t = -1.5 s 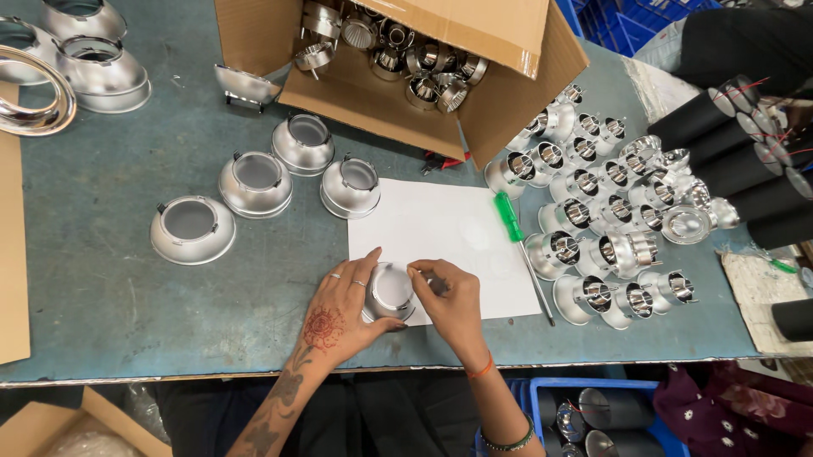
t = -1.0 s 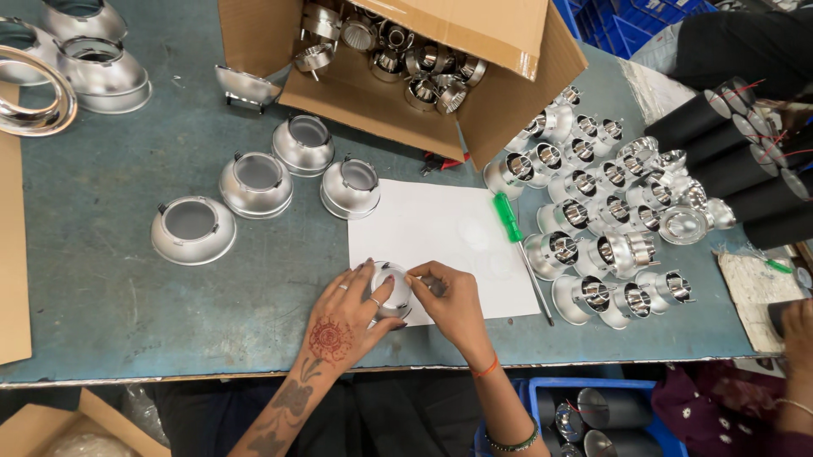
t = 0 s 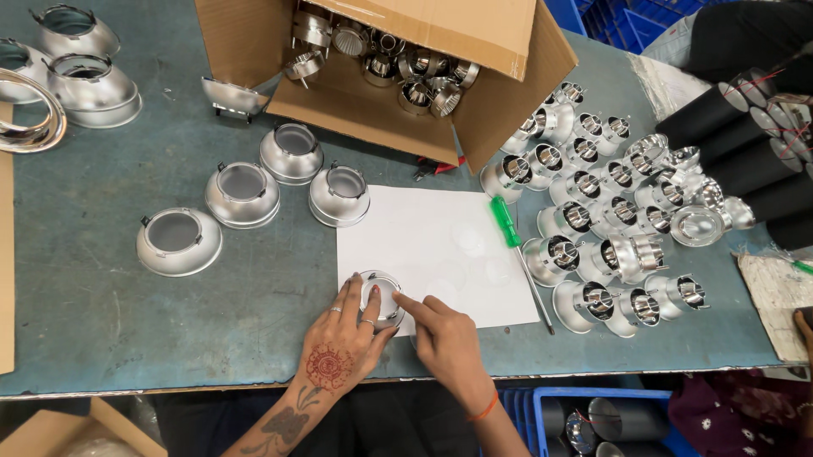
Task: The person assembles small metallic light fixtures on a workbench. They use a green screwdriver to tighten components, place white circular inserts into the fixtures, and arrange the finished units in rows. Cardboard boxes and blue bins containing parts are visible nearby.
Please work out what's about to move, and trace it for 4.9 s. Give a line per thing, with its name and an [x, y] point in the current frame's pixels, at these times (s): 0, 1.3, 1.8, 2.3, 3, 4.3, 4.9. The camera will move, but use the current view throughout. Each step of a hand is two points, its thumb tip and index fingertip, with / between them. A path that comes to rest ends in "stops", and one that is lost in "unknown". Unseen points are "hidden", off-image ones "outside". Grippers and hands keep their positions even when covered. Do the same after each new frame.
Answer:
silver dome reflector: [377, 302] [300, 252] stops
silver dome reflector: [234, 98] [249, 105] [223, 119] [373, 308] [385, 311] stops
translucent white disc insert: [379, 298] [301, 244] stops
translucent white disc insert: hidden hidden [510, 307] [479, 315] [388, 304] [390, 310] [389, 313]
left hand: [391, 330]/[374, 289] [243, 99]/[259, 89] [187, 98]/[189, 111] [346, 296]/[346, 288] [392, 341]/[373, 264] [397, 345]/[381, 273] [394, 348]/[384, 308]
right hand: [422, 320]/[397, 292] [446, 277]/[441, 270] [513, 308]/[534, 293] [478, 310]/[480, 291] [396, 292]/[400, 277] [396, 299]/[401, 292] [410, 325]/[411, 309]

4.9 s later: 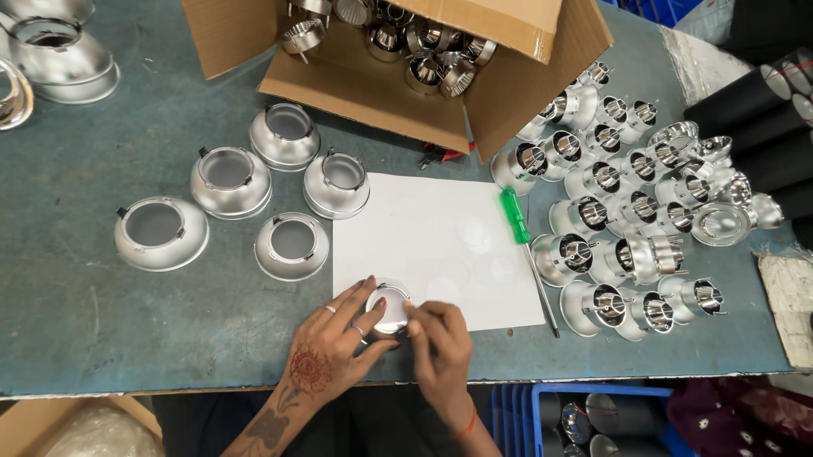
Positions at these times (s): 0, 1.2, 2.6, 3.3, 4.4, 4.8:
silver dome reflector: [386, 311] [385, 311] [289, 234] stops
silver dome reflector: [61, 53] [61, 53] [59, 46] [148, 106] [391, 275] [392, 269]
silver dome reflector: [72, 77] [72, 77] [73, 66] [160, 127] [145, 133] [145, 133]
translucent white disc insert: [387, 307] [386, 310] [291, 223] stops
left hand: [391, 345]/[381, 303] [389, 344]/[379, 295] [119, 73]/outside [182, 143]/[153, 101] [385, 278]/[396, 253] [392, 257]/[397, 239]
right hand: [408, 322]/[409, 305] [402, 297]/[405, 297] [405, 250]/[408, 251] [408, 247]/[409, 244] unknown

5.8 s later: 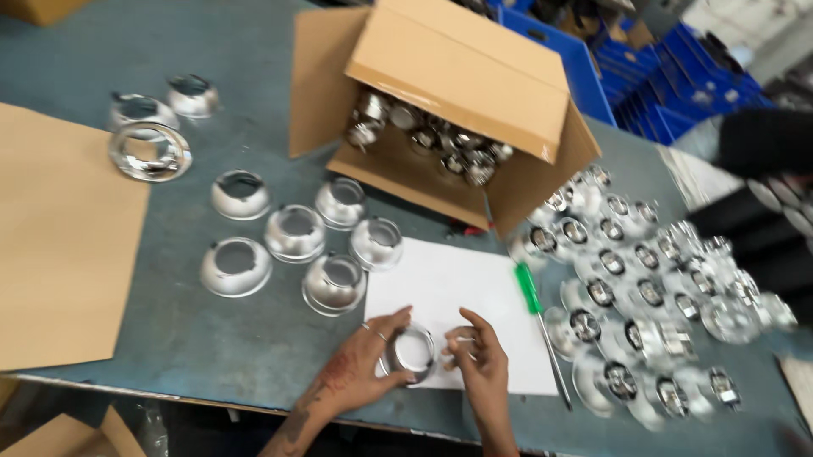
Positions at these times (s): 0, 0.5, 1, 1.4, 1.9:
translucent white disc insert: [464, 345] [414, 349] [410, 350] [410, 349] [407, 356]
left hand: [411, 381]/[408, 309] [409, 382]/[409, 307] [407, 380]/[409, 310] [408, 384]/[407, 311] [406, 387]/[407, 346]
right hand: [454, 344]/[463, 316] [425, 345]/[432, 323] [413, 349]/[409, 326] [407, 353]/[416, 321] [416, 349]/[415, 326]

